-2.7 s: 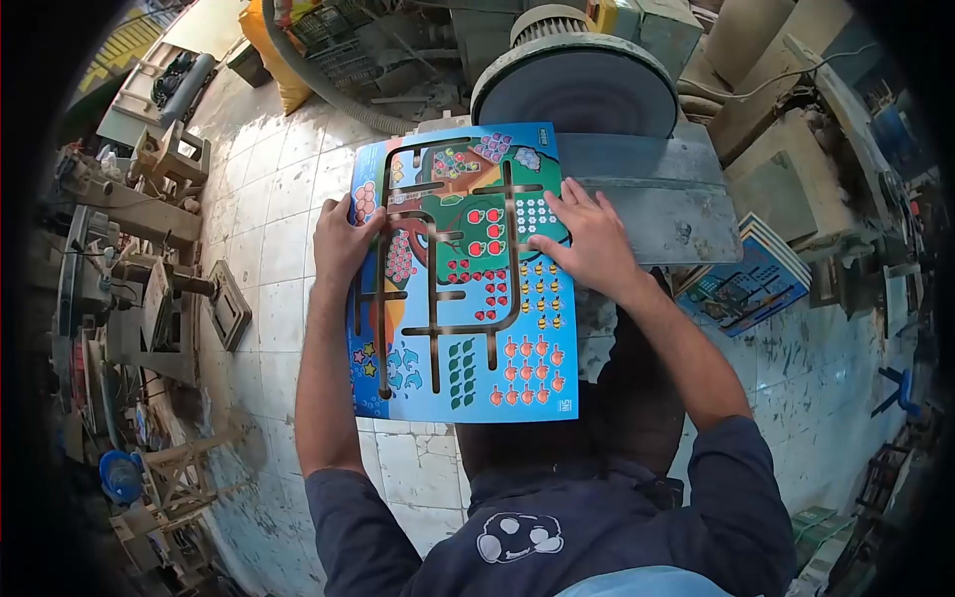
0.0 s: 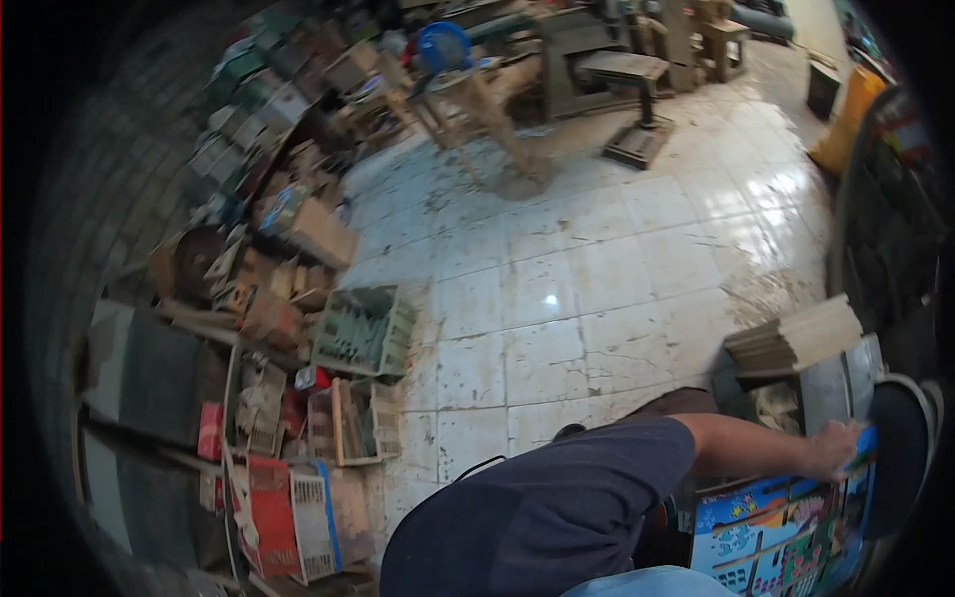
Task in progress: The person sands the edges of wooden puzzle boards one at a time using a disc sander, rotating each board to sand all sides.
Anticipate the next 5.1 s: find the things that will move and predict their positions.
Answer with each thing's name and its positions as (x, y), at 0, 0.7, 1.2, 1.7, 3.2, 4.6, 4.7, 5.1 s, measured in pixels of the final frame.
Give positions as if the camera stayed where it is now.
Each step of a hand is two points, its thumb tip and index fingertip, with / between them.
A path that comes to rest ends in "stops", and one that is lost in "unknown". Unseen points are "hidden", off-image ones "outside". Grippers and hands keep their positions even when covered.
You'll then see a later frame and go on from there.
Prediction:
left hand: (837, 476)/(842, 448) (841, 470)/(854, 429) stops

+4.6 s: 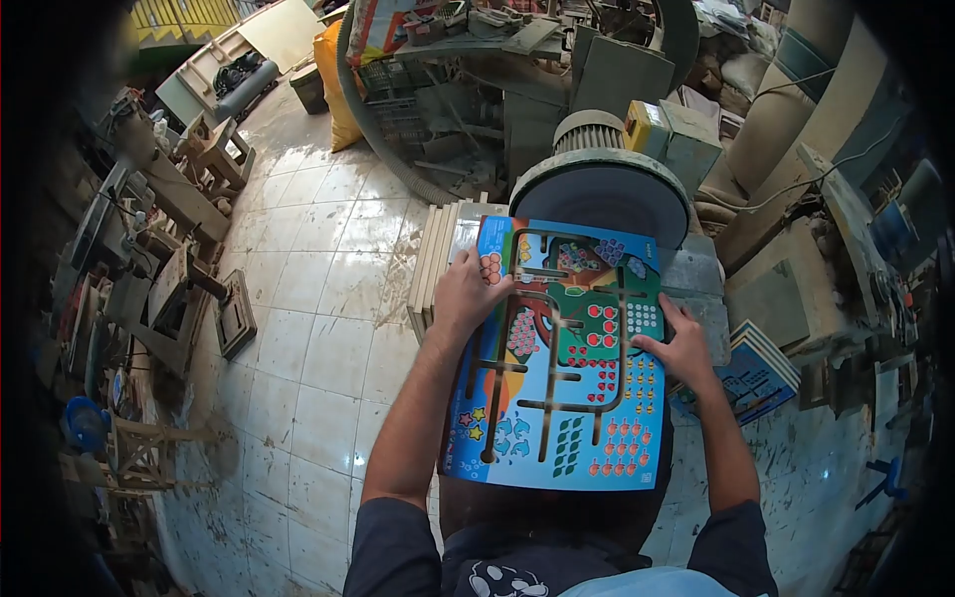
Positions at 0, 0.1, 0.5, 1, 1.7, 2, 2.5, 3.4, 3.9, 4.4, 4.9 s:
blue wooden maze puzzle board: (561, 349) (560, 351) (559, 351) (559, 356) (569, 351) (571, 350) (557, 350) (568, 351) (623, 393) (633, 420) (619, 420)
left hand: (509, 279)/(479, 259) (510, 280)/(479, 262) (507, 279)/(479, 263) (508, 281)/(478, 261) (508, 281)/(479, 260) (507, 283)/(477, 266) (506, 282)/(477, 264) (499, 287)/(467, 262) (545, 393)/(508, 374) (559, 416)/(523, 405) (547, 414)/(511, 394)

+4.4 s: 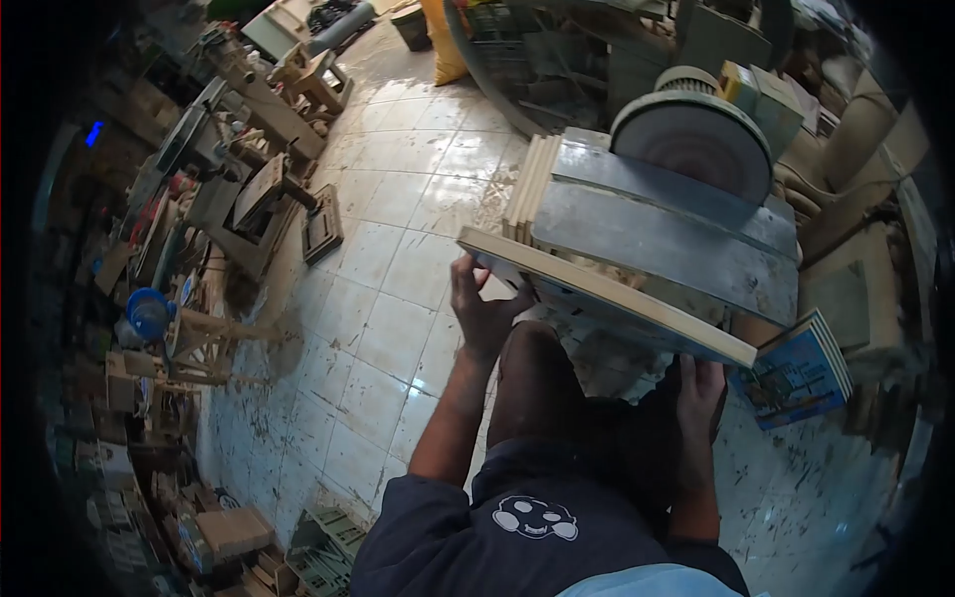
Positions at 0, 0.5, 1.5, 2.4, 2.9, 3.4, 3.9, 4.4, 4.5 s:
blue wooden maze puzzle board: (601, 309) (593, 311) (669, 288) (686, 290) (685, 287) (684, 284) stops
left hand: (526, 281)/(485, 252) (519, 280)/(479, 243) (613, 217)/(581, 175) (647, 213)/(618, 193) (649, 210)/(621, 192) (649, 209)/(623, 192) (646, 209)/(620, 190) stops
right hand: (685, 356)/(695, 330) (666, 366)/(676, 348) (735, 344)/(761, 316) (763, 315)/(773, 292) (763, 314)/(773, 291) (763, 312)/(774, 290) stops

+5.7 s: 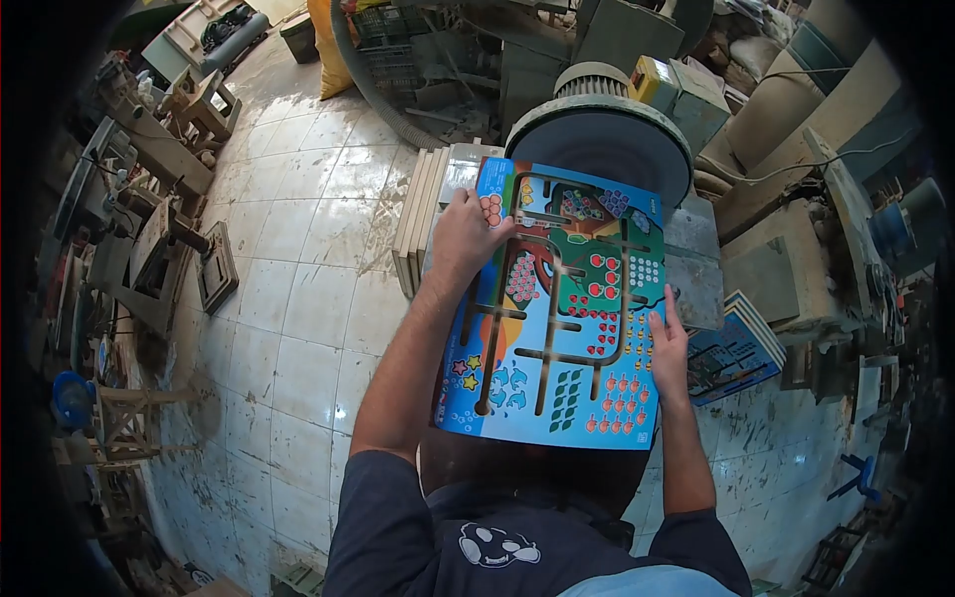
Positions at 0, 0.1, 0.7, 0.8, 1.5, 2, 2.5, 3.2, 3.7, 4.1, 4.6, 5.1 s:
blue wooden maze puzzle board: (558, 301) (556, 300) (555, 298) (556, 298) (563, 295) (561, 295) (558, 294) (574, 321) (642, 339) (645, 338) stops
left hand: (509, 224)/(477, 209) (508, 223)/(476, 209) (506, 220)/(475, 208) (504, 220)/(474, 208) (499, 220)/(469, 208) (497, 221)/(467, 211) (493, 222)/(462, 212) (521, 236)/(483, 205) (607, 266)/(573, 237) (611, 269)/(577, 235) (611, 262)/(576, 240) (611, 259)/(576, 241)
right hand: (654, 312)/(664, 286) (653, 311)/(663, 285) (645, 311)/(656, 284) (645, 311)/(656, 284) (643, 309)/(651, 281) (640, 310)/(648, 281) (637, 311)/(643, 281) (660, 329)/(665, 297) (706, 329)/(720, 297) (706, 329)/(726, 283) stops

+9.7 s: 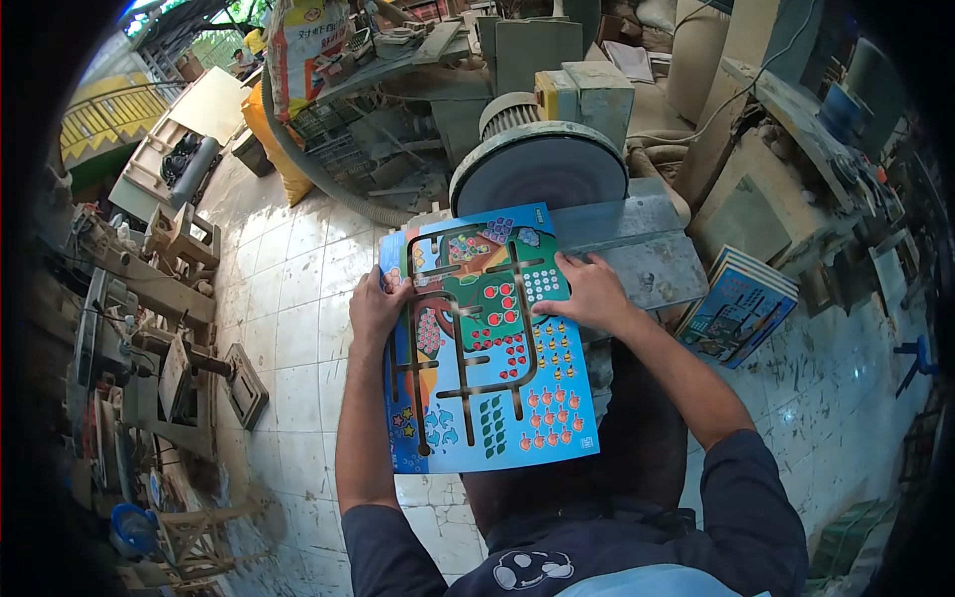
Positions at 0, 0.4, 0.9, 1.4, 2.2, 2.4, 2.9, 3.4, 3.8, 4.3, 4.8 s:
blue wooden maze puzzle board: (483, 337) (483, 335) (478, 343) (480, 333) (515, 399) (519, 385) (608, 331) (625, 305) (625, 301) stops
left hand: (409, 282)/(385, 280) (407, 282)/(383, 281) (407, 284)/(381, 283) (392, 313)/(344, 289) (435, 397)/(387, 390) (438, 387)/(391, 379) (532, 269)/(488, 251) (559, 250)/(525, 245) (561, 248)/(527, 243) (560, 246)/(529, 243) (562, 246)/(539, 247)
right hand: (535, 311)/(562, 256) (534, 312)/(561, 256) (532, 315)/(556, 257) (583, 313)/(583, 286) (607, 404)/(602, 389) (602, 404)/(599, 389) (690, 319)/(702, 284) (696, 273)/(696, 251) (697, 271)/(699, 249) (699, 269)/(700, 256) (701, 266)/(707, 250)

